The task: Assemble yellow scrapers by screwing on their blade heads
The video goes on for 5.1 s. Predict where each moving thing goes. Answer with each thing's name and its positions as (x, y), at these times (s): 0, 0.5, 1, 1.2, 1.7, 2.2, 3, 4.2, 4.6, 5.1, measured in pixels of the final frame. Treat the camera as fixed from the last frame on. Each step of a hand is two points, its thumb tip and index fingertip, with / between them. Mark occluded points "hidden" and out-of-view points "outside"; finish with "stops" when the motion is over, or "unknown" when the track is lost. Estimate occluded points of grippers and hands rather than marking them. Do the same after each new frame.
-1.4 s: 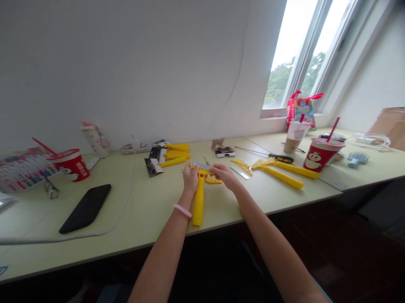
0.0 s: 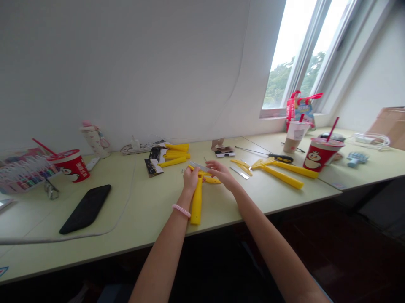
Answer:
yellow blade clamp plate: (213, 180) (208, 180) (207, 184) (208, 183) (212, 184) (218, 165) (215, 165) (208, 170) (206, 171) (206, 174)
metal scraper blade: (199, 167) (196, 167) (196, 167) (196, 167) (195, 167) (201, 168) (207, 171) hidden hidden hidden
right hand: (208, 170)/(206, 163) (207, 181)/(210, 179) (208, 187)/(210, 185) (209, 187)/(210, 179) (213, 189)/(213, 183) (217, 167)/(216, 158) (216, 166)/(213, 167) (210, 170)/(210, 174) (209, 171)/(208, 174) (208, 174)/(207, 173)

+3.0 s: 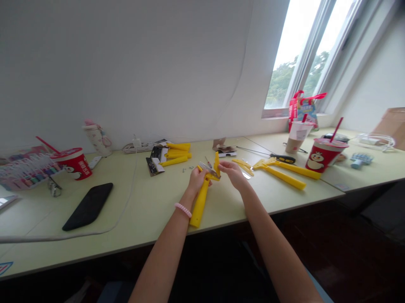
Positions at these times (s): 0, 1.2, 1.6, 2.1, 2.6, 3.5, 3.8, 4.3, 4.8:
yellow T-shaped scraper handle: (201, 199) (200, 201) (200, 203) (200, 204) (200, 204) (201, 202) (201, 202) (203, 206) (192, 188)
yellow blade clamp plate: (217, 164) (209, 170) (208, 171) (207, 174) (208, 176) (212, 177) (214, 177) (218, 184) (177, 165)
left hand: (209, 169)/(207, 170) (207, 169)/(207, 169) (201, 165)/(205, 170) (198, 167)/(203, 171) (205, 167)/(204, 170) (212, 171)/(212, 174) (212, 173)/(216, 176) (217, 180)/(220, 182) (180, 167)/(183, 167)
right hand: (218, 166)/(214, 166) (212, 170)/(211, 173) (211, 171)/(210, 173) (209, 173)/(209, 173) (208, 174)/(209, 173) (211, 175)/(210, 177) (213, 174)/(213, 177) (209, 174)/(211, 175) (202, 164)/(200, 166)

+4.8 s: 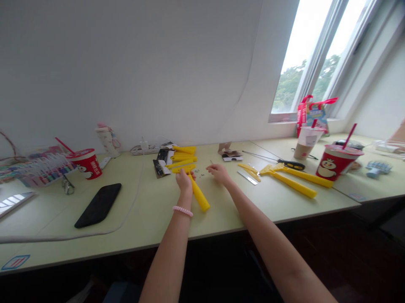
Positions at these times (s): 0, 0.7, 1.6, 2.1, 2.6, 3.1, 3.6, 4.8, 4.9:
yellow T-shaped scraper handle: (198, 192) (197, 194) (202, 201) (201, 199) (201, 199) (201, 200) (200, 201) (198, 195) (198, 194)
yellow blade clamp plate: (184, 168) (188, 172) (209, 176) (207, 175) (205, 174) (211, 168) (221, 167) (239, 176) (239, 176)
metal scraper blade: hidden hidden hidden hidden hidden (205, 169) hidden (203, 178) (203, 180)
small metal screw: (203, 174) (203, 175) (214, 170) (218, 177) (218, 178) (217, 178) (217, 178) hidden hidden
left hand: (186, 170)/(189, 170) (190, 172)/(193, 172) (208, 174)/(210, 178) (205, 172)/(207, 176) (204, 173)/(207, 176) (205, 171)/(205, 174) (204, 174)/(204, 176) (188, 172)/(190, 173) (188, 172)/(190, 172)
right hand: (208, 168)/(206, 169) (206, 173)/(205, 173) (215, 172)/(214, 172) (220, 176)/(218, 176) (207, 175)/(208, 176) (212, 171)/(213, 172) (224, 170)/(223, 172) (209, 181)/(208, 180) (209, 181)/(208, 181)

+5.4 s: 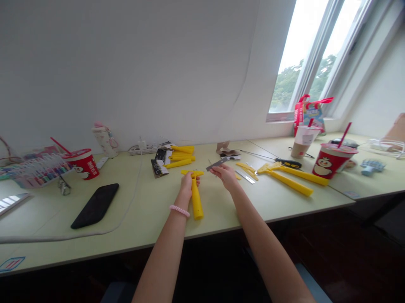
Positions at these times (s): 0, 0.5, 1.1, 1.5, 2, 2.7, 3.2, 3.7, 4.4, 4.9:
yellow T-shaped scraper handle: (196, 196) (197, 198) (198, 200) (199, 200) (201, 202) (204, 201) (205, 201) (204, 202) stops
metal scraper blade: (216, 164) (213, 165) (213, 163) (206, 168) (207, 168) (207, 168) (207, 168) (208, 165) (205, 169) (202, 168)
left hand: (193, 172)/(195, 173) (204, 172)/(205, 174) (209, 171)/(209, 173) (210, 171)/(210, 172) (204, 164)/(210, 173) (201, 164)/(206, 174) (201, 165)/(206, 173) (201, 165)/(207, 173) (202, 165)/(203, 172) (194, 166)/(194, 170)
right hand: (212, 166)/(214, 167) (213, 163)/(213, 167) (213, 164)/(214, 168) (209, 168)/(212, 171) (209, 167)/(212, 172) (209, 167)/(209, 168) (209, 166)/(207, 166) (210, 165)/(206, 165) (207, 169)/(208, 174) (209, 168)/(208, 171)

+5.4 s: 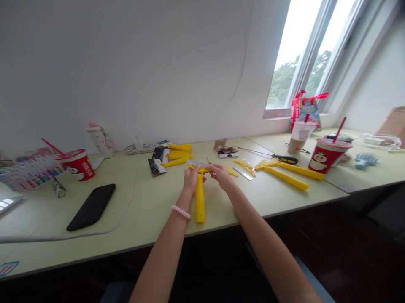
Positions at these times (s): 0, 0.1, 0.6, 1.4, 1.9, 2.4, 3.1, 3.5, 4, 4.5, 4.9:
yellow blade clamp plate: (232, 172) (232, 172) (232, 172) (221, 170) (205, 159) (205, 166) (204, 168) (204, 169) (202, 170) stops
left hand: (199, 164)/(200, 167) (201, 165)/(202, 168) (199, 167)/(199, 170) (203, 170)/(202, 173) (203, 170)/(202, 173) (203, 169)/(203, 171) (198, 165)/(203, 170) (193, 166)/(196, 168) stops
right hand: (207, 167)/(208, 170) (207, 167)/(208, 171) (213, 163)/(210, 164) (225, 174)/(225, 171) (209, 163)/(209, 164) (208, 169)/(207, 170) (208, 170)/(204, 170) (207, 171)/(205, 172) (206, 174)/(204, 173) (206, 172)/(203, 169) (206, 171)/(203, 168)

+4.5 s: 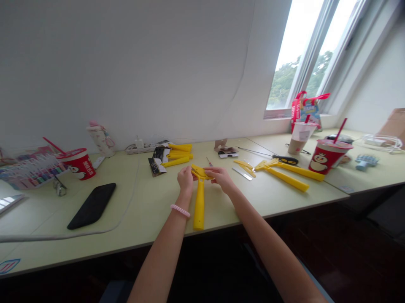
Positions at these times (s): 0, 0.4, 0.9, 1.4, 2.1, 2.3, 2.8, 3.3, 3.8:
yellow blade clamp plate: (201, 172) (201, 171) (200, 172) (197, 172) (197, 173) (197, 173) (202, 169) (208, 173) (213, 179)
left hand: (191, 167)/(194, 170) (191, 167)/(194, 169) (190, 167)/(193, 169) (189, 169)/(193, 169) (189, 170)/(193, 169) (190, 169)/(193, 169) (208, 168)/(208, 171) (214, 173)/(213, 177) (216, 176)/(215, 180)

